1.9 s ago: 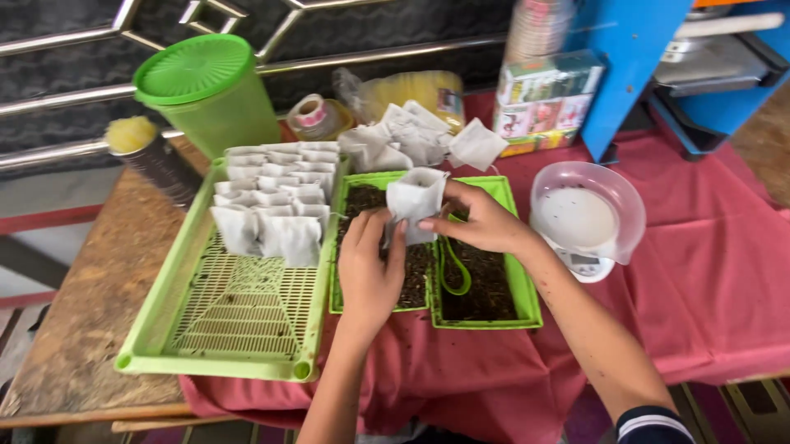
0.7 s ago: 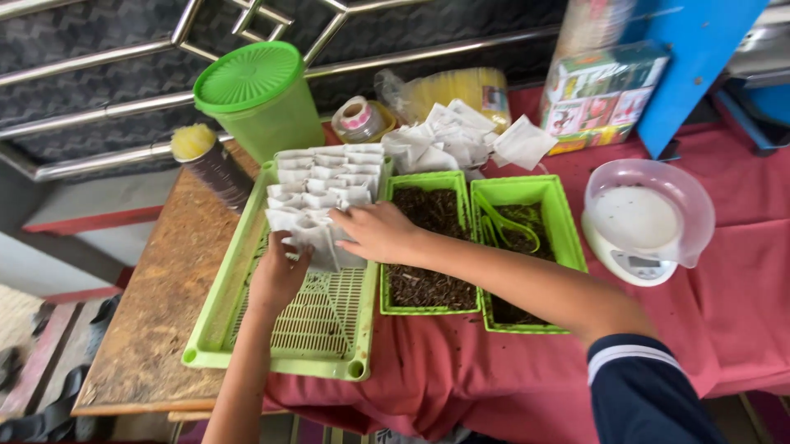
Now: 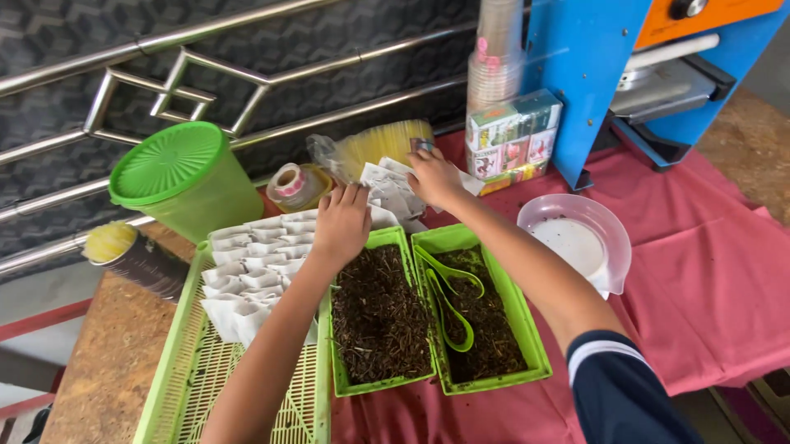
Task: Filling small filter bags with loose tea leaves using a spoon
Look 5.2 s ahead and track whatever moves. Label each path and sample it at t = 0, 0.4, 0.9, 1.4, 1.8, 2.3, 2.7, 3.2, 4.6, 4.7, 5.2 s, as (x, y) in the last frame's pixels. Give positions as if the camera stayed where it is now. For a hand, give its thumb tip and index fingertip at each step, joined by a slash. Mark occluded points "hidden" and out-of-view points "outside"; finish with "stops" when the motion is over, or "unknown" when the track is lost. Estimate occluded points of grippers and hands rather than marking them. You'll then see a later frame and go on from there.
white filter bag: (417, 180) (408, 169) (393, 132) (423, 266) (421, 289) (423, 290) (409, 296) (416, 290) (440, 288) (434, 288) (440, 281)
left hand: (369, 213)/(367, 189) (381, 189)/(379, 162) (383, 206)/(371, 166) (401, 277)/(399, 261) (395, 298)/(395, 298) (406, 303)/(406, 304) (398, 302)/(399, 294) (403, 307)/(406, 304) (430, 284)/(430, 282) (417, 281)/(419, 278) (414, 279)/(420, 274)
right hand: (407, 177)/(406, 161) (402, 170)/(404, 166) (406, 127)/(408, 120) (438, 256)/(436, 244) (448, 273)/(446, 251) (434, 295)/(422, 271) (433, 289)/(428, 284) (430, 295)/(429, 294) (452, 285)/(448, 279) (453, 279)/(451, 275) (460, 272)/(453, 250)

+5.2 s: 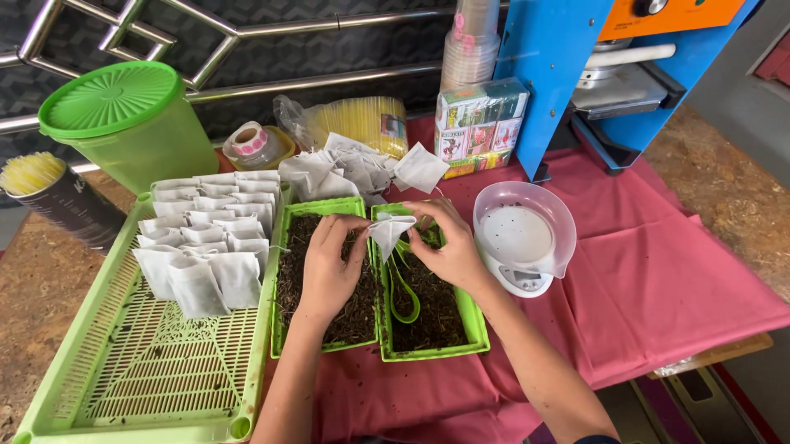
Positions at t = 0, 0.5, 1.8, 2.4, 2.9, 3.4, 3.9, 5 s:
white filter bag: (389, 233) (386, 236) (389, 234) (390, 240) (398, 229) (407, 224) (400, 232) (387, 241)
left hand: (364, 228)/(369, 223) (365, 230)/(367, 226) (363, 230)/(370, 224) (375, 235)/(379, 227) (395, 250)/(381, 241) (390, 245)/(384, 235) (390, 244)/(390, 215) (367, 233)/(375, 224)
right hand: (410, 229)/(405, 203) (404, 229)/(401, 223) (409, 224)/(403, 204) (407, 239)/(400, 233) (413, 227)/(412, 220) (416, 225)/(417, 220) (409, 243)/(408, 234) (407, 235)/(404, 219)

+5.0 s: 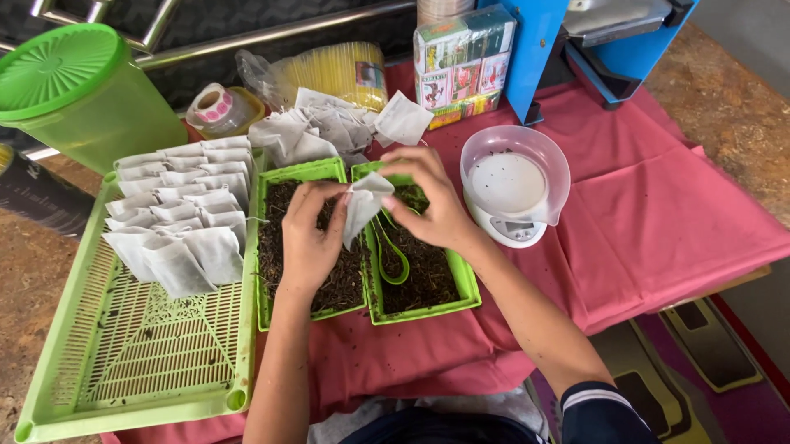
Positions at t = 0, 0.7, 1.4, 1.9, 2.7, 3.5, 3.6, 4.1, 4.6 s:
white filter bag: (363, 205) (352, 198) (320, 182) (311, 182) (347, 204) (311, 186) (286, 185) (261, 182) (257, 183)
green plastic spoon: (389, 253) (389, 253) (389, 253) (389, 253) (387, 247) (384, 217) (371, 213) (312, 184) (302, 200)
green plastic spoon: hidden (381, 211) (376, 201) (381, 185) (381, 204) stops
left hand: (341, 198)/(348, 187) (330, 187)/(331, 182) (296, 181)/(297, 175) (286, 178)/(286, 175) (333, 189)/(336, 183) (286, 181)/(284, 174) (260, 177)/(256, 169) (231, 179)/(226, 175) (228, 181)/(225, 178)
right hand: (384, 196)/(379, 179) (391, 212)/(382, 195) (374, 211)/(358, 193) (375, 224)/(355, 186) (382, 197)/(376, 193) (404, 163)/(402, 158) (396, 161)/(394, 155) (318, 137)/(316, 132) (300, 162)/(295, 158)

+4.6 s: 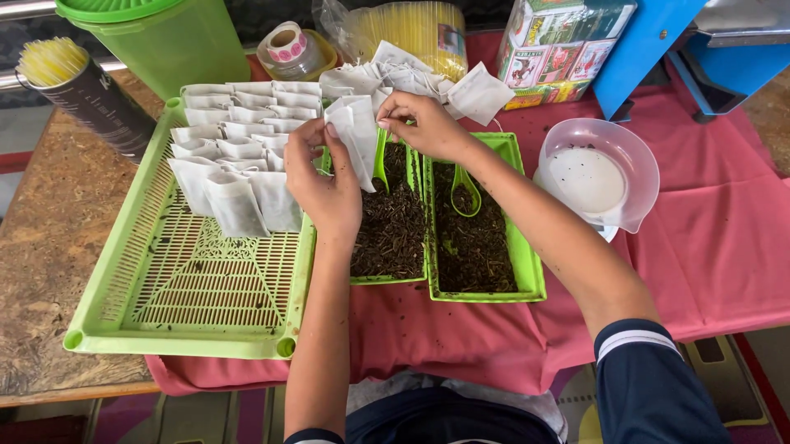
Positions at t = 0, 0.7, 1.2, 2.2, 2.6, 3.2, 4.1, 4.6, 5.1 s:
white filter bag: (354, 136) (358, 135) (358, 136) (357, 134) (355, 133) (352, 133) (354, 135) (366, 141) (419, 181)
green plastic spoon: (380, 163) (378, 180) (378, 187) (372, 191) (371, 199) (370, 196) (379, 180) (410, 184) (479, 161)
left hand: (326, 128)/(324, 124) (330, 129)/(327, 124) (331, 129)/(326, 124) (329, 127)/(325, 123) (326, 126)/(324, 123) (325, 125)/(322, 122) (326, 126)/(322, 124) (353, 137)/(351, 132) (416, 169)/(416, 164)
right hand: (382, 122)/(377, 117) (375, 153)/(372, 155) (369, 165)/(375, 171) (367, 166)/(363, 171) (365, 158)/(366, 166) (367, 161)/(368, 166) (381, 127)/(379, 132) (418, 127)/(413, 128) (517, 110)/(509, 106)

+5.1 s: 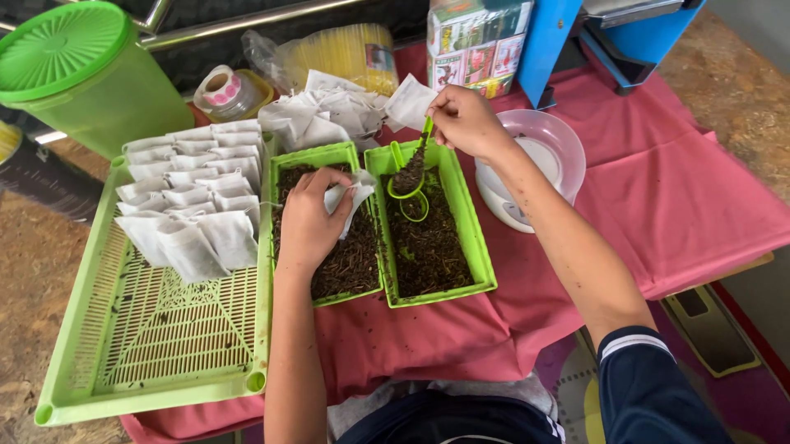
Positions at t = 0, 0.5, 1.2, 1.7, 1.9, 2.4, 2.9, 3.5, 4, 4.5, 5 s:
white filter bag: (353, 197) (352, 203) (346, 200) (345, 195) (344, 195) (346, 198) (338, 192) (336, 194) (342, 197) (335, 195) (322, 188)
green plastic spoon: (412, 168) (386, 152) (369, 163) (371, 162) (367, 164) (367, 174) (364, 159) (360, 163) (364, 169) (353, 166) (340, 157)
left hand: (348, 187)/(347, 182) (348, 184)/(344, 181) (362, 188)/(336, 158) (364, 193)/(337, 159) (365, 196)/(339, 163) (366, 200)/(343, 163) (352, 197)/(327, 155) (345, 189)/(328, 153) (344, 191)/(336, 162) (330, 188)/(325, 159) (341, 182)/(313, 142)
right hand: (437, 114)/(430, 112) (417, 103)/(414, 103) (404, 118)/(402, 117) (407, 121)/(405, 121) (398, 135)/(394, 126) (377, 177)/(367, 175) (390, 160)/(378, 150) (385, 168)/(379, 155) (383, 165)/(375, 152) (369, 158)/(366, 148) (367, 158)/(351, 146)

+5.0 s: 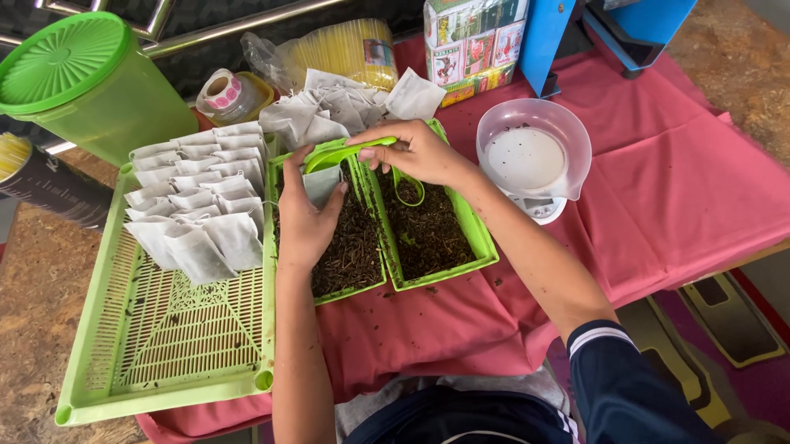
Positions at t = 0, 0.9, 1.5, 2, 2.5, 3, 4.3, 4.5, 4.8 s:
white filter bag: (321, 186) (304, 184) (317, 179) (322, 178) (346, 190) (349, 193) (344, 200) (342, 202) (339, 204)
green plastic spoon: (338, 154) (341, 170) (343, 179) (370, 170) (394, 158) (397, 162) (372, 179) (368, 177) (365, 178)
left hand: (340, 179)/(310, 140) (317, 185)/(281, 154) (314, 175)/(312, 168) (326, 167)/(321, 163) (358, 202)/(341, 180) (365, 206)/(350, 181) (359, 209)/(342, 182) (356, 208)/(339, 181) (352, 210)/(337, 178)
right hand: (364, 154)/(348, 143) (336, 162)/(319, 163) (329, 171)/(342, 184) (384, 136)/(379, 146) (418, 126)/(415, 137) (423, 127)/(419, 133) (381, 158)/(377, 163) (377, 165)/(370, 164) (375, 176)/(362, 167)

